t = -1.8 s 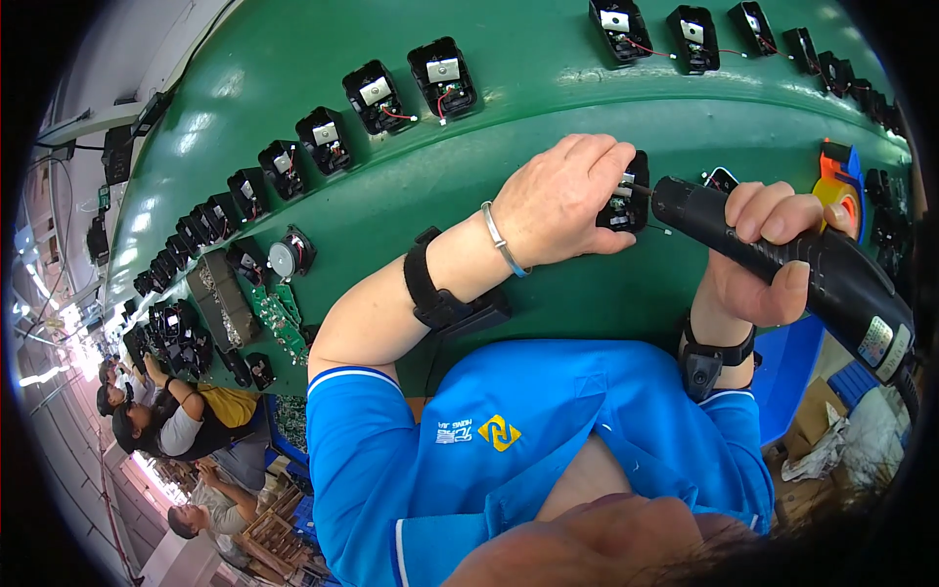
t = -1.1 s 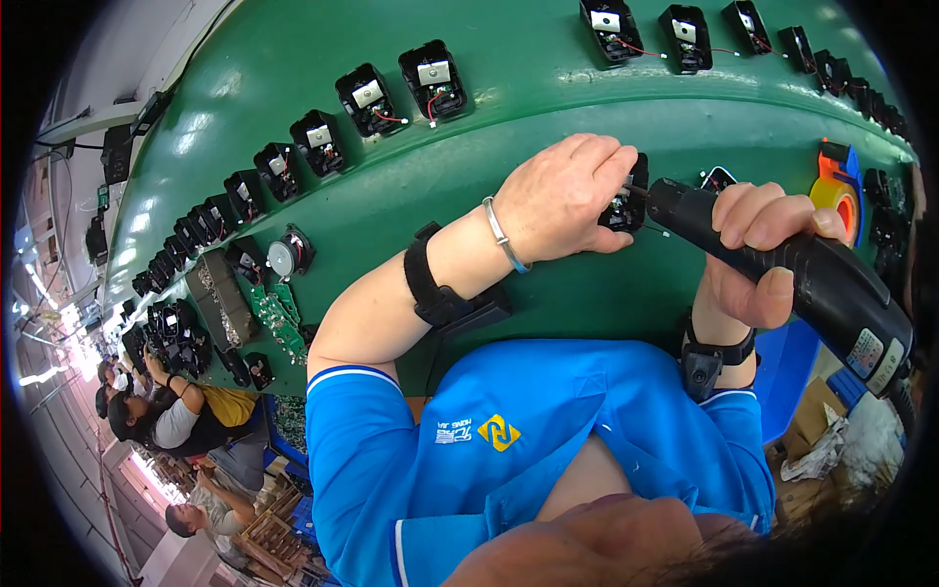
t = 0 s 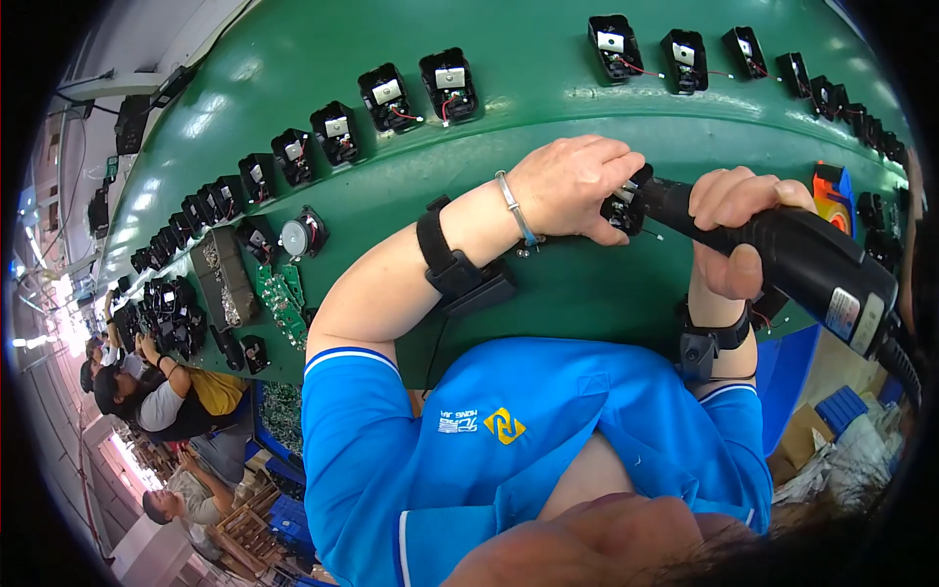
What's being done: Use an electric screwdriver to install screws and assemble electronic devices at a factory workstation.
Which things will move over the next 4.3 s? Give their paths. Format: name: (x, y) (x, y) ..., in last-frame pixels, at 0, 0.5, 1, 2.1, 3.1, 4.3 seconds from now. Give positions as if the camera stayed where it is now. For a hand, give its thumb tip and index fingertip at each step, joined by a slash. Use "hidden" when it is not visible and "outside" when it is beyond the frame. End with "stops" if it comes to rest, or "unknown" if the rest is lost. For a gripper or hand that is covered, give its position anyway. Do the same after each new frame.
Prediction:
black electric screwdriver: (778, 247) (759, 228) (751, 205) (773, 232) (747, 204) (752, 245)
black speaker housing with metal bracket: (622, 200) (610, 186) (605, 179) (508, 139) (583, 185) (600, 205)
left hand: (614, 227)/(642, 161) (606, 217)/(625, 150) (599, 207)/(618, 143) (540, 184)/(486, 91) (591, 218)/(584, 144) (597, 237)/(607, 164)
right hand: (740, 266)/(792, 181) (706, 241)/(753, 159) (713, 200)/(752, 144) (813, 269)/(831, 204) (762, 210)/(777, 151) (756, 294)/(793, 200)

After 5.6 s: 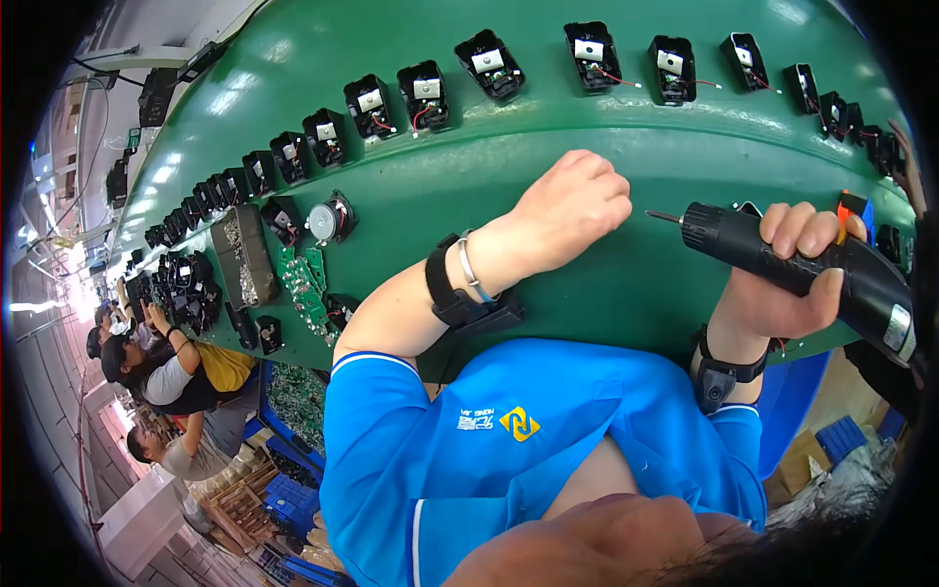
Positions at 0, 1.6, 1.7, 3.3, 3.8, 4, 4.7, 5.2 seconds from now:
black electric screwdriver: (807, 267) (733, 28) (732, 28) outside (702, 17) (696, 16) (683, 5) (676, 6)
black speaker housing with metal bracket: (591, 56) (575, 62) (576, 61) (569, 64) (567, 64) (566, 64) stops
left hand: (607, 217)/(620, 209) (583, 96)/(559, 28) (584, 97)/(560, 30) (574, 100)/(558, 31) (572, 100)/(556, 30) (571, 100)/(554, 30) (567, 98)/(551, 33) (562, 99)/(551, 29)
right hand: (833, 287)/(848, 220) (737, 2)/outside (736, 2)/outside outside (706, 0)/outside outside outside outside

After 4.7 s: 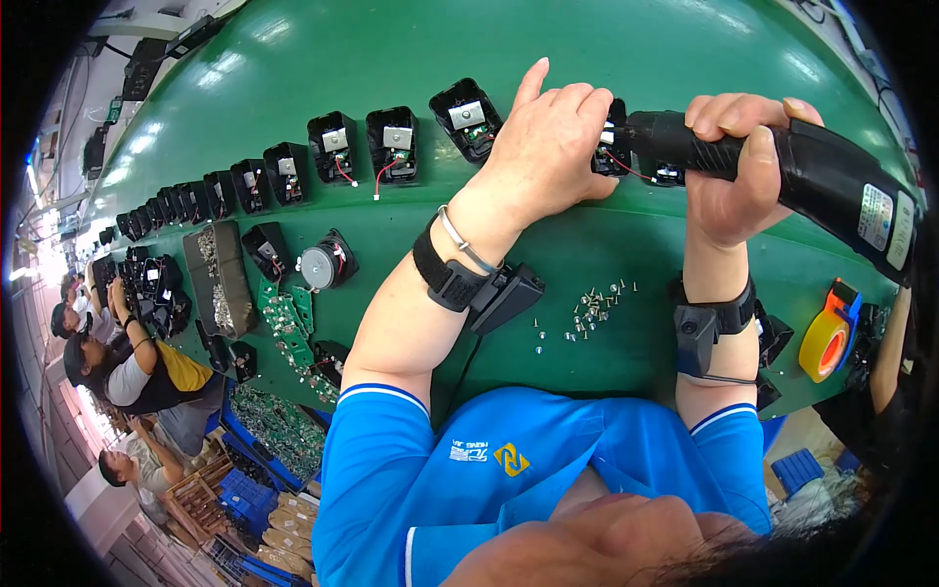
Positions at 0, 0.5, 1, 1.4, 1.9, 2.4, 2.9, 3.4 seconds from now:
black electric screwdriver: (778, 161) (770, 157) (843, 242) (846, 344) (854, 340) (853, 340) (844, 227) (816, 183)
black speaker housing with metal bracket: (609, 138) (605, 138) (591, 138) (567, 124) stops
black speaker housing with metal bracket: (666, 169) (666, 169) (666, 169) (666, 169) (666, 169) (666, 169) (657, 134) (655, 138)
small silver screw: hidden hidden hidden hidden (694, 238) (715, 273) (695, 154) (665, 133)
left hand: (604, 174)/(608, 105) (598, 174)/(607, 98) (602, 180)/(618, 101) (647, 284)/(650, 281) (685, 231)/(688, 232) (693, 256)/(688, 253) (643, 170)/(660, 98) (647, 165)/(663, 101)
right hand: (758, 137)/(794, 93) (733, 126)/(771, 86) (857, 211)/(878, 185) (864, 351)/(885, 307) (887, 394)/(913, 332) (889, 382)/(912, 313) (875, 232)/(884, 195) (833, 163)/(841, 138)

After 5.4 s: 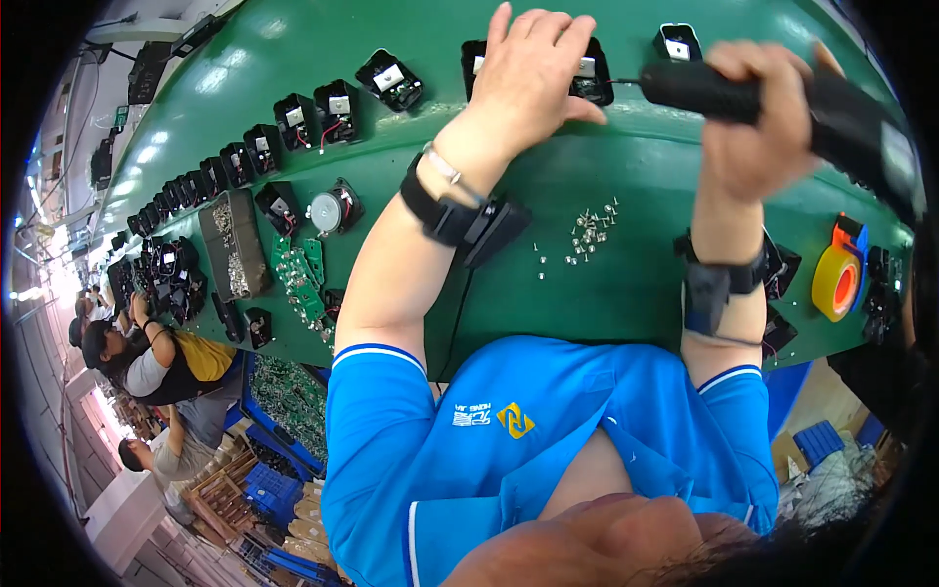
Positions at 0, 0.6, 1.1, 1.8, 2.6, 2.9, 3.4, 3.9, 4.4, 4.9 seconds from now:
black electric screwdriver: (792, 106) (837, 256) (852, 258) (861, 256) (812, 149) (799, 138) (790, 133) (796, 143) (822, 211) (810, 231)
black speaker housing with metal bracket: (590, 73) (545, 69) stops
black speaker housing with metal bracket: (678, 45) (678, 45) (678, 45) (678, 45) (658, 109) (650, 110) (640, 111) (628, 110) (620, 85) (620, 85)
small silver screw: hidden hidden (687, 168) (730, 148) (671, 99) (661, 99) hidden hidden hidden hidden
left hand: (604, 106)/(605, 50) (629, 207)/(629, 196) (677, 159)/(685, 167) (681, 97)/(668, 34) (650, 143)/(660, 73) (644, 142)/(657, 78) (632, 141)/(653, 77) (625, 146)/(643, 81) (654, 162)/(666, 136) (642, 192)/(650, 169)
right hand: (745, 67)/(769, 27) (852, 257)/(872, 205) unknown

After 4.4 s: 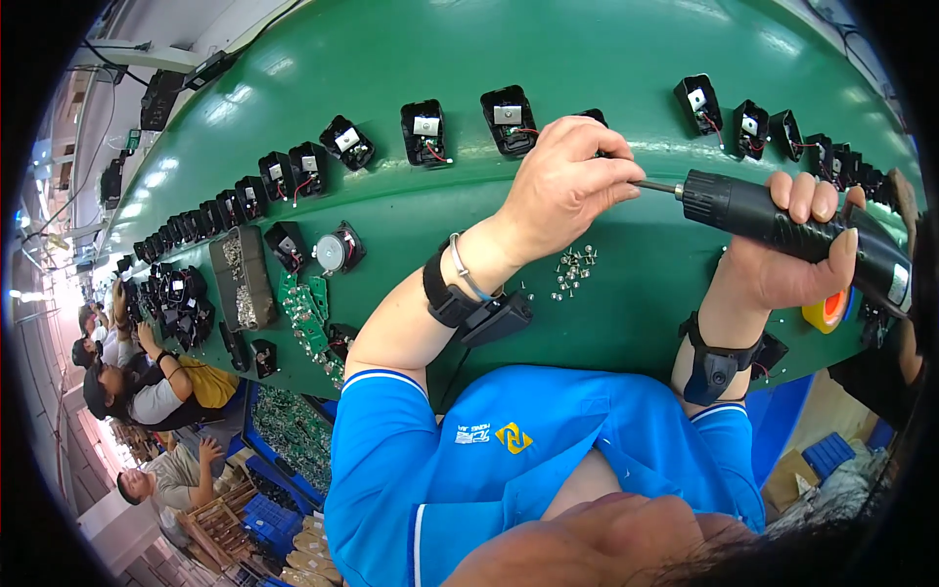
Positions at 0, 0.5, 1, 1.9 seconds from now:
black electric screwdriver: (800, 232) (783, 257) (752, 162) hidden
black speaker housing with metal bracket: (590, 123) (590, 123) (573, 146) (564, 146)
left hand: (628, 198)/(637, 171) (618, 229)/(624, 205) (586, 182)/(567, 113) (571, 177)/(566, 112)
right hand: (850, 249)/(856, 192) (823, 297)/(841, 213) (763, 154)/(776, 112) unknown

